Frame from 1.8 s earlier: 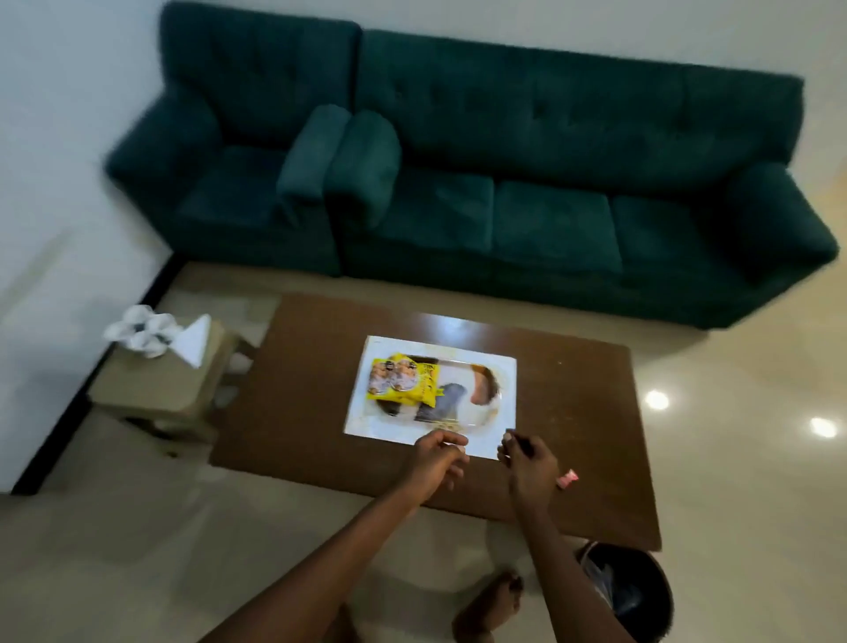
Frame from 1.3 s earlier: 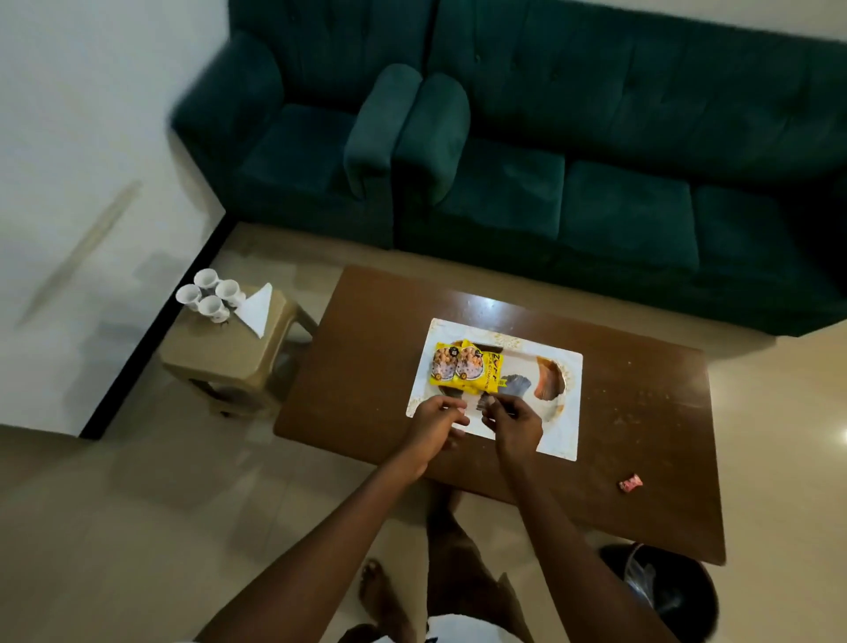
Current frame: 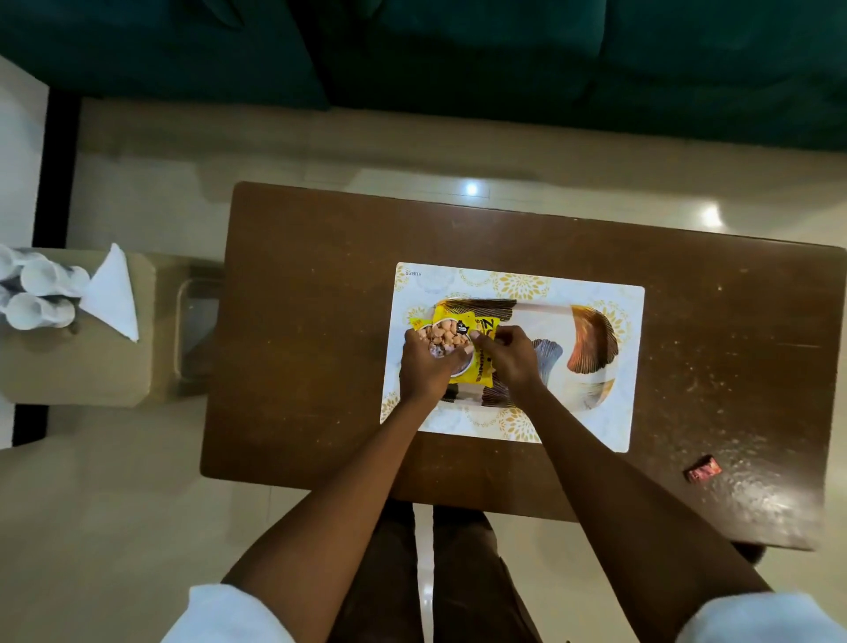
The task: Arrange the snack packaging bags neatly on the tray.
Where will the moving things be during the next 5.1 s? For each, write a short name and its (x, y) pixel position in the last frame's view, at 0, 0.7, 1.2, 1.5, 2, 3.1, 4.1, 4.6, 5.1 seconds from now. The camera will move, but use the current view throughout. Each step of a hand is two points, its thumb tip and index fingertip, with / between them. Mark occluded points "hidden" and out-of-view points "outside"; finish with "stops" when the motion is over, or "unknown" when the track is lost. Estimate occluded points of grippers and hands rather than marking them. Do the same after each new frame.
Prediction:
yellow Zoff snack bag: (457, 347) (461, 350) (463, 335) (449, 338) (454, 329) (449, 379) (453, 373) (448, 363) (448, 363)
left hand: (469, 349)/(428, 338) (449, 333)/(435, 296) (458, 337)/(445, 333) (442, 342)/(428, 326) (441, 333)/(430, 318) (426, 359)/(414, 352) (418, 348)/(402, 346) (220, 323)/(241, 331) outside
right hand: (474, 332)/(490, 341) (458, 356)/(461, 331) (457, 346)/(452, 345) (484, 336)/(498, 337) (475, 328)/(489, 319) (476, 370)/(489, 370) (480, 355)/(490, 357) (318, 249)/(338, 259) unknown

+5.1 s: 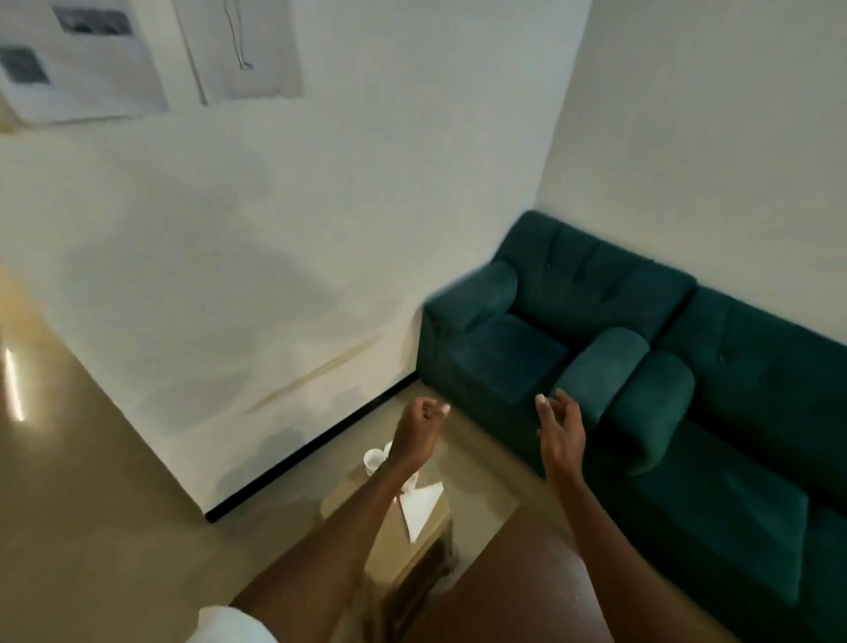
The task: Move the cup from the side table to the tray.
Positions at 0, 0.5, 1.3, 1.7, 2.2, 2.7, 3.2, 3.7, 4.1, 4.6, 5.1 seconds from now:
small white cup: (386, 482) (386, 482) (386, 480) (388, 480) (397, 474) (496, 429) outside outside outside outside outside
small white cup: (406, 473) (406, 473) (402, 472) (401, 475) (411, 471) (514, 430) outside outside outside outside outside
left hand: (446, 408)/(437, 410) (370, 372)/(356, 367) (393, 498)/(375, 476) (397, 486)/(379, 467) (407, 480)/(388, 461) (514, 453)/(500, 421) outside outside outside outside outside
right hand: (541, 398)/(552, 395) (408, 368)/(428, 349) (399, 490)/(406, 466) (398, 490)/(397, 463) (405, 481)/(408, 456) (511, 440)/(525, 414) outside outside outside outside outside

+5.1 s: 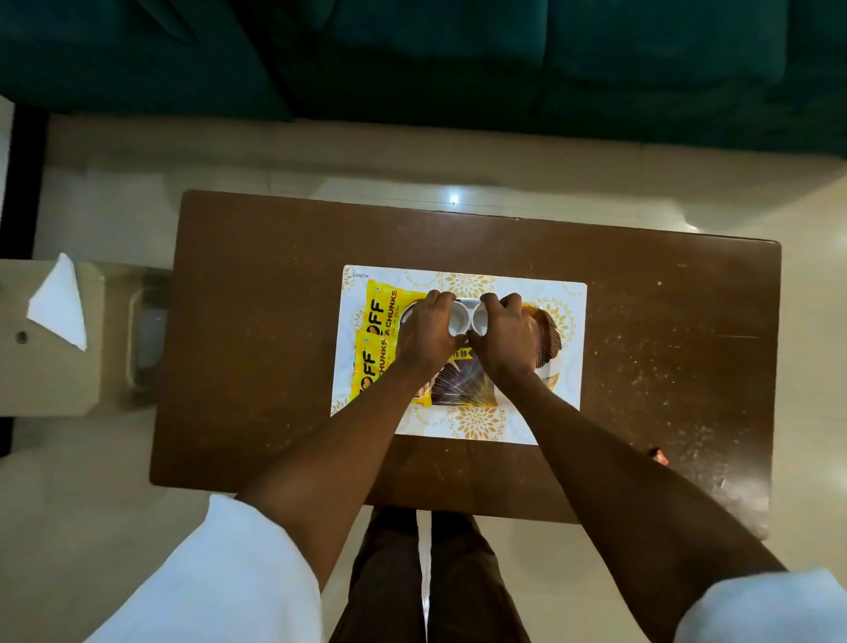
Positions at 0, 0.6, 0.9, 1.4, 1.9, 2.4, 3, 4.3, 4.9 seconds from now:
left hand: (469, 340)/(453, 303) (463, 341)/(447, 295) (454, 322)/(431, 270) outside unknown
right hand: (468, 334)/(484, 304) (464, 335)/(488, 291) (471, 309)/(494, 248) (81, 306)/(42, 122) unknown

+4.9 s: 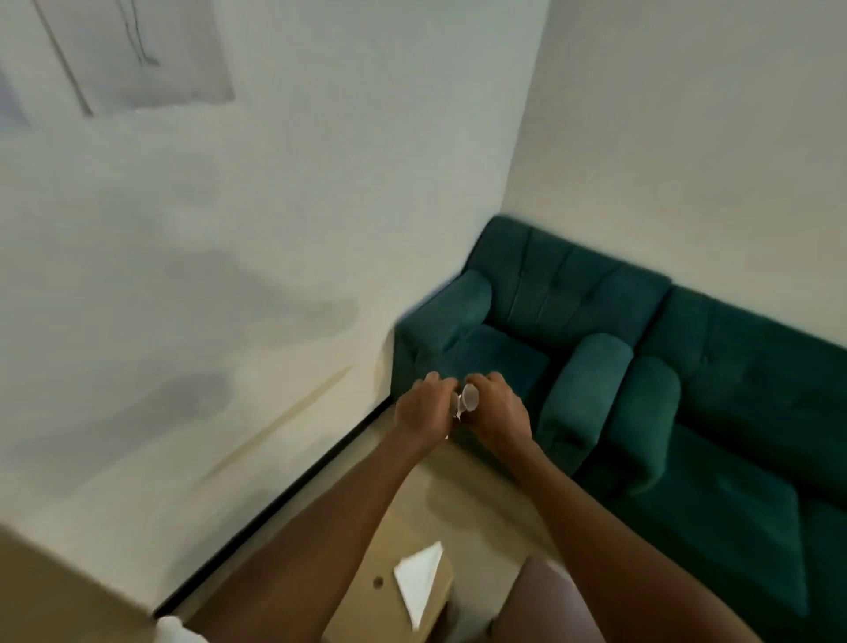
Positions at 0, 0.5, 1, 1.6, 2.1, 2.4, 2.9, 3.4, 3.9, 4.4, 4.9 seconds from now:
small white cup: (454, 404) (707, 411) outside outside outside outside outside outside outside outside hidden
small white cup: (470, 398) (732, 402) outside outside outside outside outside outside outside outside hidden
left hand: (457, 405)/(452, 394) (729, 434)/(720, 403) outside outside outside outside outside outside outside outside outside
right hand: (457, 410)/(463, 394) (723, 422)/(737, 404) outside outside outside outside outside outside outside outside outside

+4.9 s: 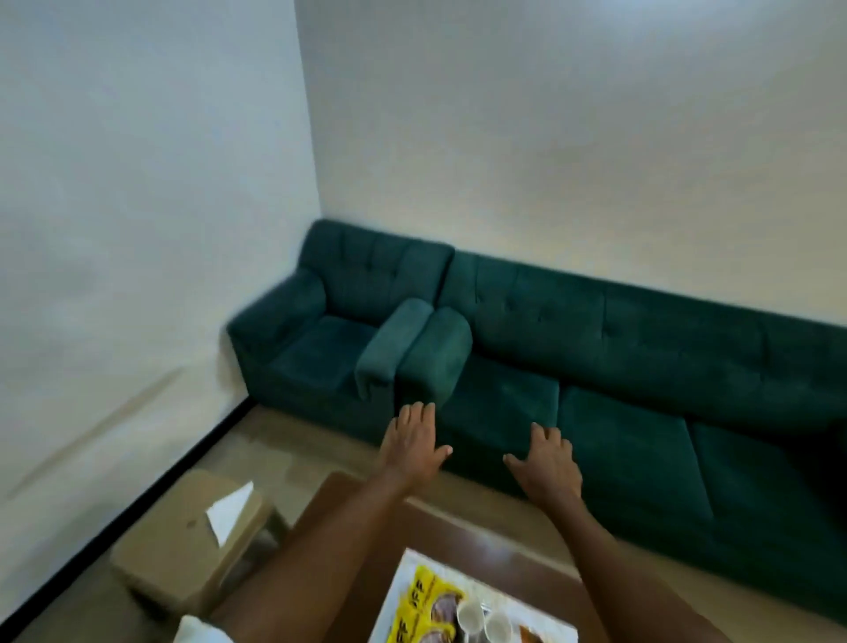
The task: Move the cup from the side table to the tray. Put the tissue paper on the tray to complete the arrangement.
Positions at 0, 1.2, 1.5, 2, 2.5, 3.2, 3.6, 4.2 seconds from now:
folded white tissue paper: (229, 512) (229, 512) (229, 512) (229, 512) (227, 506) (222, 500) (217, 401) (326, 259)
left hand: (447, 435)/(425, 393) (33, 264)/outside (87, 276)/(54, 247) (161, 425)/(144, 412) (215, 535)/(210, 519) (208, 509)/(202, 501) (206, 396)/(207, 398) (313, 264)/(324, 260)
right hand: (504, 448)/(536, 418) (115, 248)/(143, 192) (138, 263)/(157, 218) (191, 423)/(204, 394) (227, 527)/(232, 510) (221, 502)/(241, 489) (218, 395)/(240, 380) (327, 247)/(342, 272)

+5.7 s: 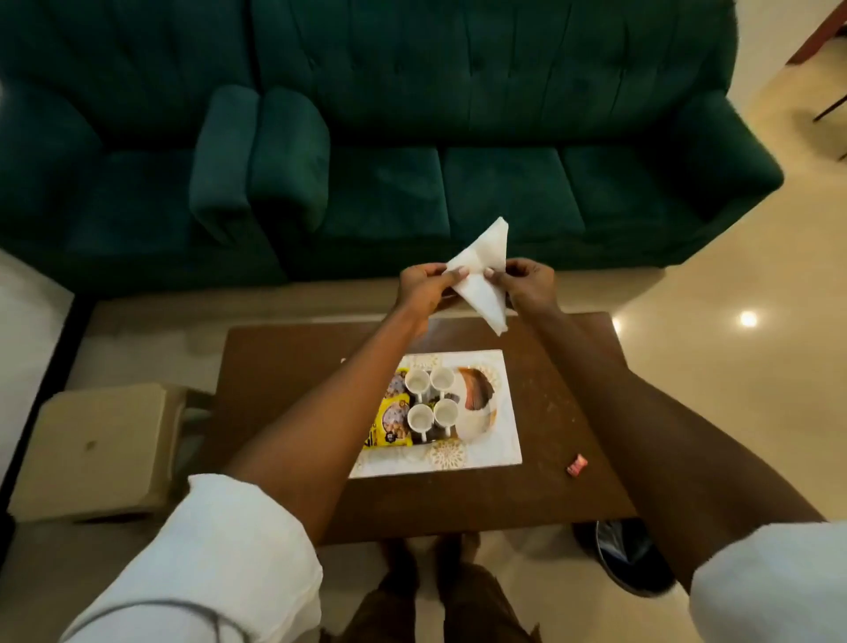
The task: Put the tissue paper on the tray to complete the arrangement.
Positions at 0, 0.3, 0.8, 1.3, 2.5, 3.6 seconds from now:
folded white tissue paper: (484, 272) (481, 355) (471, 395) (468, 393) (467, 402) (467, 402)
small red candy wrapper: (577, 465) (577, 465) (577, 465) (577, 465) (579, 467) (506, 403)
left hand: (465, 276)/(454, 275) (458, 367)/(455, 368) (459, 403)/(462, 402) (464, 413)/(455, 401) (573, 457)/(570, 452) (509, 409)/(507, 404)
right hand: (488, 274)/(496, 273) (490, 360)/(493, 359) (479, 395)/(483, 394) (472, 402)/(486, 392) (597, 471)/(600, 467) (517, 410)/(512, 403)

